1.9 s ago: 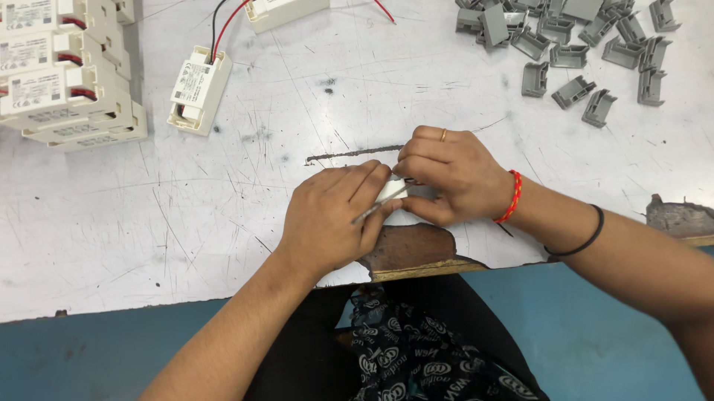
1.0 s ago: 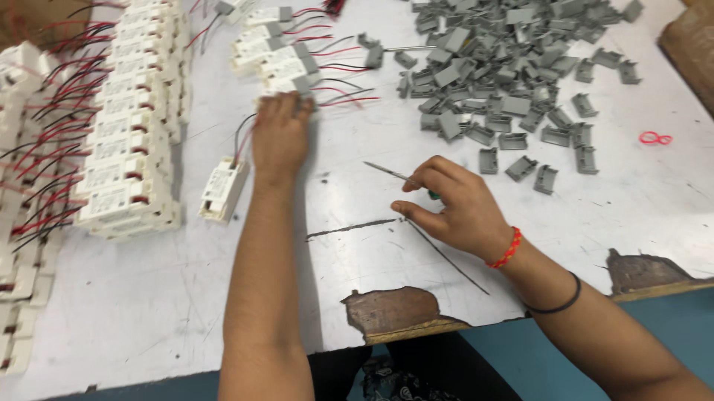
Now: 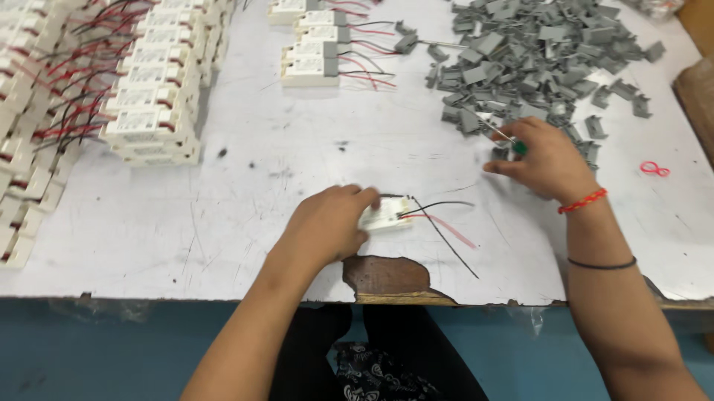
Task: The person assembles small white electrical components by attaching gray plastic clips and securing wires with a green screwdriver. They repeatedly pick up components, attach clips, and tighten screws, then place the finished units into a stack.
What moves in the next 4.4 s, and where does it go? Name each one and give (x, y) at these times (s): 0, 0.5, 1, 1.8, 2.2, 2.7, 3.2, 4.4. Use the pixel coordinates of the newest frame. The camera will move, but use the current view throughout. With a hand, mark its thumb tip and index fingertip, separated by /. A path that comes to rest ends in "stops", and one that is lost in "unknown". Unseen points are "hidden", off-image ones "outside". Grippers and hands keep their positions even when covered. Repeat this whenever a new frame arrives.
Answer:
white driver module with wires: (382, 215) (393, 196) (376, 193) (398, 197) (396, 196) (396, 196) hidden (391, 188)
green-handled screwdriver: (508, 139) (479, 159) (481, 182) (447, 187) (449, 171) (455, 175) (459, 177) (437, 175)
gray plastic clip: hidden (479, 173) (448, 203) (385, 170) (406, 182) (412, 178) (414, 180) (418, 179)
left hand: (357, 235)/(368, 206) (376, 221)/(369, 172) (453, 215)/(445, 178) (396, 175)/(382, 169) (404, 182)/(396, 181) (401, 180)/(396, 176) (412, 192)/(408, 176) (389, 209)/(374, 163)
right hand: (486, 165)/(496, 138) (472, 190)/(472, 162) (469, 192)/(455, 178) (437, 196)/(436, 188) (426, 203)/(425, 171) (418, 200)/(420, 171) (415, 205)/(426, 177) (418, 202)/(412, 164)

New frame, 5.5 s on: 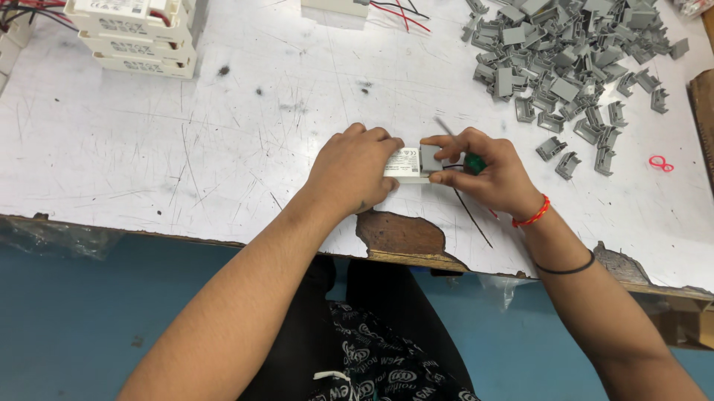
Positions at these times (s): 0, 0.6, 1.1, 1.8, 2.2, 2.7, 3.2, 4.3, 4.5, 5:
white driver module with wires: (406, 164) (404, 165) (405, 164) (411, 170) (410, 167) (411, 167) (409, 164) (426, 164) (424, 171) (428, 159)
green-handled screwdriver: (466, 155) (472, 179) (458, 204) (559, 119) (502, 136) (495, 135) (496, 132) (470, 159) (452, 171) (446, 168)
gray plastic clip: (431, 158) (429, 162) (431, 161) (438, 168) (436, 167) (435, 168) (433, 165) (444, 169) (431, 184) (433, 177)
left hand: (391, 187)/(397, 145) (395, 188)/(399, 147) (397, 190)/(403, 147) (408, 198)/(406, 152) (408, 198)/(407, 152) (409, 197)/(405, 153) (409, 197)/(404, 153) (408, 171)/(422, 134) (428, 191)/(423, 157) (431, 170)/(421, 152)
right hand: (435, 177)/(444, 158) (440, 189)/(439, 172) (460, 199)/(432, 174) (577, 93)/(531, 145) (526, 111)/(500, 156) (491, 120)/(482, 160) (497, 115)/(482, 158) (432, 191)/(437, 153) (428, 187)/(437, 165) (426, 189)/(435, 156)

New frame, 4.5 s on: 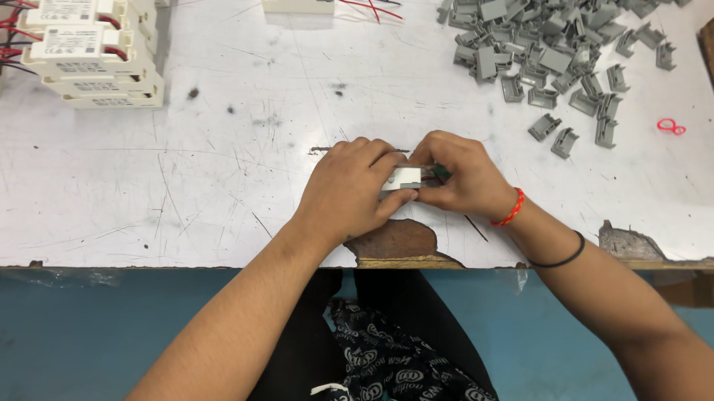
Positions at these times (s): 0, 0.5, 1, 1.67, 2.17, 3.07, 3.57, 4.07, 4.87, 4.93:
white driver module with wires: (396, 179) (395, 169) (389, 191) (403, 194) (306, 58) outside stops
green-handled screwdriver: (433, 170) (422, 170) (430, 185) (429, 224) (466, 147) (447, 126) (492, 149) (569, 143) (563, 135) (563, 135)
gray plastic clip: (406, 192) (402, 186) (397, 181) hidden hidden outside stops
left hand: (409, 195)/(399, 161) (409, 174)/(398, 155) (412, 202)/(400, 173) (413, 206)/(399, 183) (342, 71)/(344, 53) outside unknown
right hand: (411, 190)/(417, 166) (407, 193)/(412, 158) (418, 197)/(411, 167) (415, 203)/(412, 178) (461, 116)/(464, 101) (443, 138)/(444, 127) (473, 167)/(474, 155) (551, 156)/(562, 146) (219, 60)/(230, 46) (218, 59)/(230, 47)

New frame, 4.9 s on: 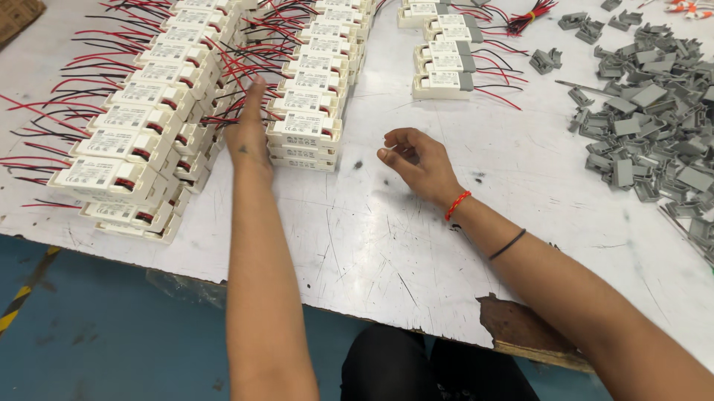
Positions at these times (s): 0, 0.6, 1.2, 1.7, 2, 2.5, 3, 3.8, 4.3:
white driver module with wires: (305, 126) (305, 126) (341, 152) (390, 202) (396, 214) (388, 229) (379, 248) (438, 208) (442, 206)
bunch of white wired driver modules: (307, 140) (300, 138) (326, 147) (349, 168) (361, 174) (360, 159) stops
small stack of white driver modules: (314, 81) (314, 81) (311, 101) (310, 134) (301, 152) (301, 152) (308, 146) (300, 141) (269, 176)
left hand: (260, 79)/(249, 88) (257, 90)/(251, 95) (260, 146)/(269, 144) (286, 188)/(295, 177) (311, 197)/(320, 186) (320, 253)/(291, 219) (286, 175)/(289, 95) (293, 169)/(285, 122) (286, 167)/(244, 158)
right hand: (384, 152)/(390, 142) (378, 156)/(386, 150) (385, 151)/(388, 148) (434, 188)/(441, 149) (388, 197)/(407, 158) (394, 156)/(421, 140) (397, 277)/(393, 251) (460, 212)/(450, 205) (435, 231)/(451, 215)

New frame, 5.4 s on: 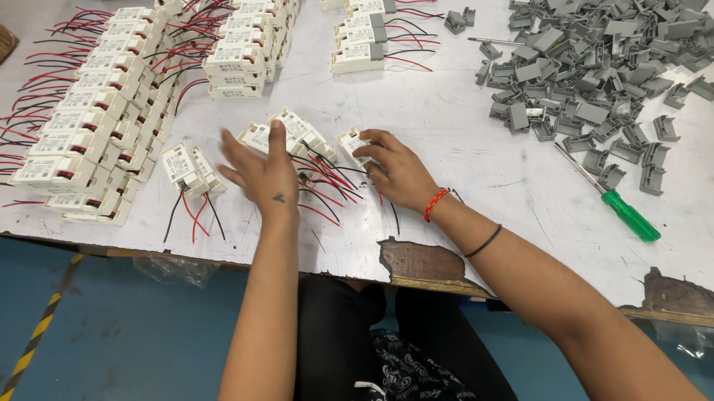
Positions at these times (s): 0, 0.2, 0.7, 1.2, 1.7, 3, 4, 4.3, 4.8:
gray plastic clip: hidden hidden hidden (501, 118) (494, 132) hidden (503, 213) (530, 209) (529, 209)
white driver module with wires: (359, 151) (359, 152) (423, 169) (426, 191) (427, 197) (432, 188) (422, 201) (422, 205) (423, 210)
left hand: (281, 124)/(223, 128) (336, 132)/(286, 103) (437, 241)/(422, 237) (374, 196)/(363, 180) (420, 215)/(431, 186) (452, 198)/(445, 179) (442, 223)/(443, 192) (422, 238)/(433, 188) (411, 221)/(430, 195)
right hand: (371, 168)/(356, 155) (369, 170)/(356, 157) (448, 180)/(429, 170) (469, 170)/(455, 154) (507, 141)/(497, 121) (468, 197)/(464, 193) (521, 222)/(510, 214) (537, 199)/(536, 177) (532, 226)/(524, 202)

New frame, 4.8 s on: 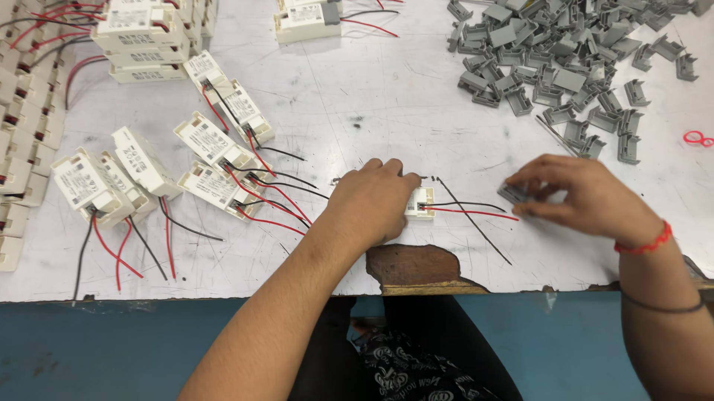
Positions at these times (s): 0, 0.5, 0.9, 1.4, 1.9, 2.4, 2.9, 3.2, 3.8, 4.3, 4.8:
gray plastic clip: (514, 195) (463, 155) (465, 168) (429, 192) (432, 194) (427, 194) (443, 184) (440, 178) (425, 187) (437, 195) (435, 183)
white driver module with wires: (402, 204) (407, 205) (406, 204) (408, 200) (410, 196) (406, 196) (423, 192) (425, 190) (408, 190) (422, 187) (422, 177)
left hand: (391, 220)/(409, 186) (400, 226)/(414, 186) (400, 227)/(412, 186) (406, 227)/(405, 192) (405, 220)/(404, 189) (408, 219)/(406, 190) (433, 208)/(429, 165) (440, 203)/(431, 173) (423, 212)/(411, 170) (438, 206)/(429, 172) (440, 188)/(429, 166)
right hand: (517, 212)/(507, 187) (467, 155)/(465, 143) (470, 163)/(470, 147) (442, 216)/(443, 193) (442, 218)/(437, 192) (448, 223)/(434, 194) (448, 206)/(441, 173) (447, 200)/(441, 170) (438, 213)/(432, 168) (443, 208)/(442, 176) (435, 200)/(438, 170)

